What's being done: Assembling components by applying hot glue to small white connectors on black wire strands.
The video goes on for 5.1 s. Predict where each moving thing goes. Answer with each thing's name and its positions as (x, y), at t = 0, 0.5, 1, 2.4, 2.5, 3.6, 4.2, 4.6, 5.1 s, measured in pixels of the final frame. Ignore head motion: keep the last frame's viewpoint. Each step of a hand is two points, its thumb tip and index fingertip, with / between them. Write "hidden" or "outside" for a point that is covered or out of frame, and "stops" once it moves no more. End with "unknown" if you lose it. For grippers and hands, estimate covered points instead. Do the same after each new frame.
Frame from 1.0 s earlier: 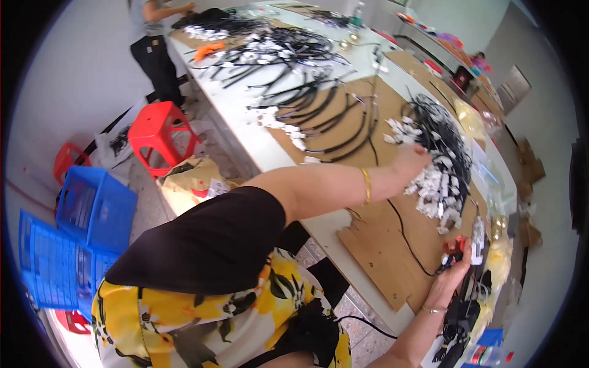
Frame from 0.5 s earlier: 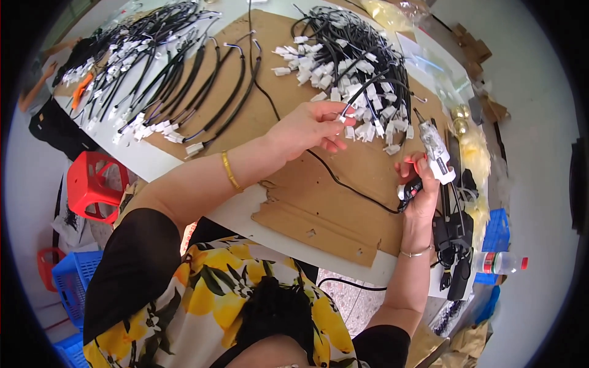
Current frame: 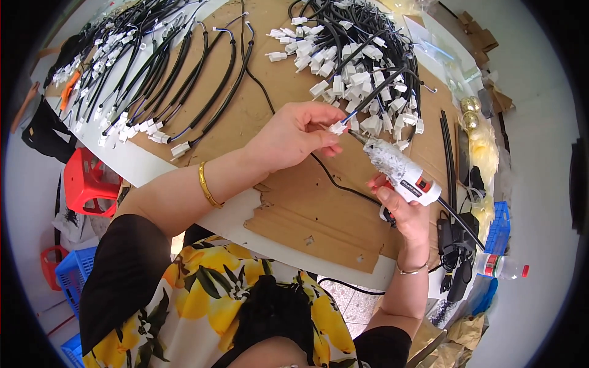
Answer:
black wire with white connector: (377, 91) (386, 109) (383, 106) (383, 113) (383, 113) (384, 117) stops
left hand: (337, 136)/(349, 121) (336, 136)/(345, 122) (336, 135)/(342, 123) (331, 133)/(332, 113) (331, 133)/(331, 114) (334, 133)/(330, 127) (330, 131)/(328, 123) stops

